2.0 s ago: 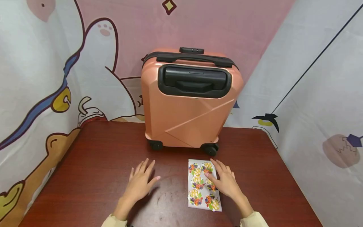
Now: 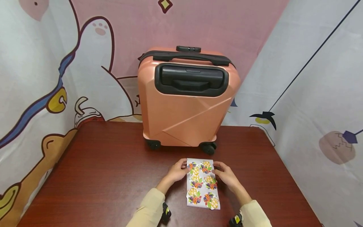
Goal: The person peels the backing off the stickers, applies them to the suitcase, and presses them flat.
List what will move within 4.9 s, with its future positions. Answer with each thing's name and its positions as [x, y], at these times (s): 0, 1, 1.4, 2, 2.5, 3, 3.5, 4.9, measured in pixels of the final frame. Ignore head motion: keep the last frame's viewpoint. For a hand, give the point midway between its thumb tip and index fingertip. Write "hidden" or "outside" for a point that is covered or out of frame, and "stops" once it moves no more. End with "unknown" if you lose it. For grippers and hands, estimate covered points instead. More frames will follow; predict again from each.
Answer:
right hand: [217, 168] [217, 167] [218, 166] [218, 166] [218, 167] [218, 166] [217, 164] [208, 159]

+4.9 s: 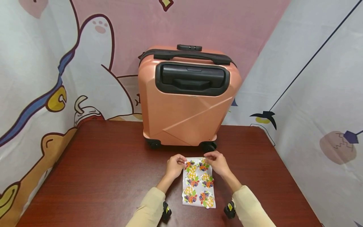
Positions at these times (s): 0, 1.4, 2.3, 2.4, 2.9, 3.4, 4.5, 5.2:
colorful fruit sticker: [204, 165] [205, 166] [202, 159] [200, 158] [190, 156] [185, 145] [177, 119] [174, 106]
left hand: [190, 163] [190, 163] [190, 161] [191, 160] [188, 156] [183, 144] [173, 117] [170, 104]
right hand: [209, 159] [212, 164] [210, 158] [208, 157] [199, 154] [194, 145] [187, 119] [185, 106]

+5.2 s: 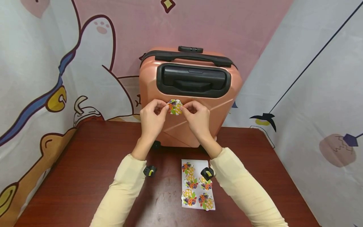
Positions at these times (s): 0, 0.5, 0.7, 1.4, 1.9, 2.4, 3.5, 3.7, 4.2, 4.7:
right hand: [186, 108] [187, 104] [187, 104] [187, 107] [179, 101] [180, 106] [180, 111] [180, 112] [179, 104] [180, 104]

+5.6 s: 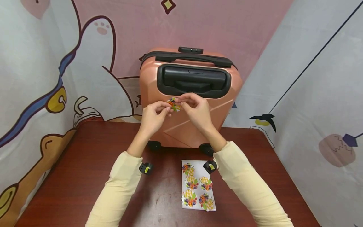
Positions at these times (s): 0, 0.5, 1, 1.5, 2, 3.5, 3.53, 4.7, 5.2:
left hand: [174, 107] [177, 111] [175, 109] [172, 113] [173, 124] [185, 163] [185, 164] [187, 167] [186, 167]
right hand: [183, 101] [186, 109] [184, 100] [190, 109] [195, 123] [210, 164] [210, 164] stops

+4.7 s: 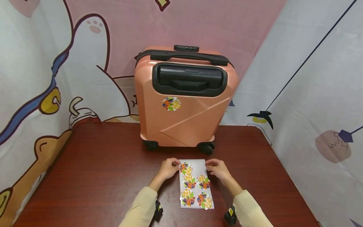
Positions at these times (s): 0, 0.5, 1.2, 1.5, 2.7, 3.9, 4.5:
right hand: [210, 165] [210, 165] [209, 166] [209, 165] [194, 163] [196, 164] [199, 164]

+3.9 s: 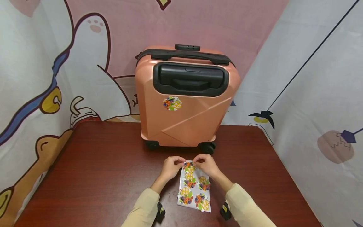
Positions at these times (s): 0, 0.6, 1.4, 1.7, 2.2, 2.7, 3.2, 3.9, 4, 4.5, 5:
colorful fruit sticker: [189, 168] [191, 167] [190, 161] [189, 157] [185, 148] [178, 139] [170, 131] [161, 125] [160, 124] [157, 120] [155, 117]
left hand: [189, 163] [187, 162] [186, 160] [186, 157] [182, 148] [176, 137] [168, 130] [158, 124] [157, 123] [153, 119] [152, 117]
right hand: [197, 164] [200, 164] [199, 158] [198, 155] [194, 147] [188, 138] [180, 132] [171, 124] [170, 123] [166, 120] [165, 117]

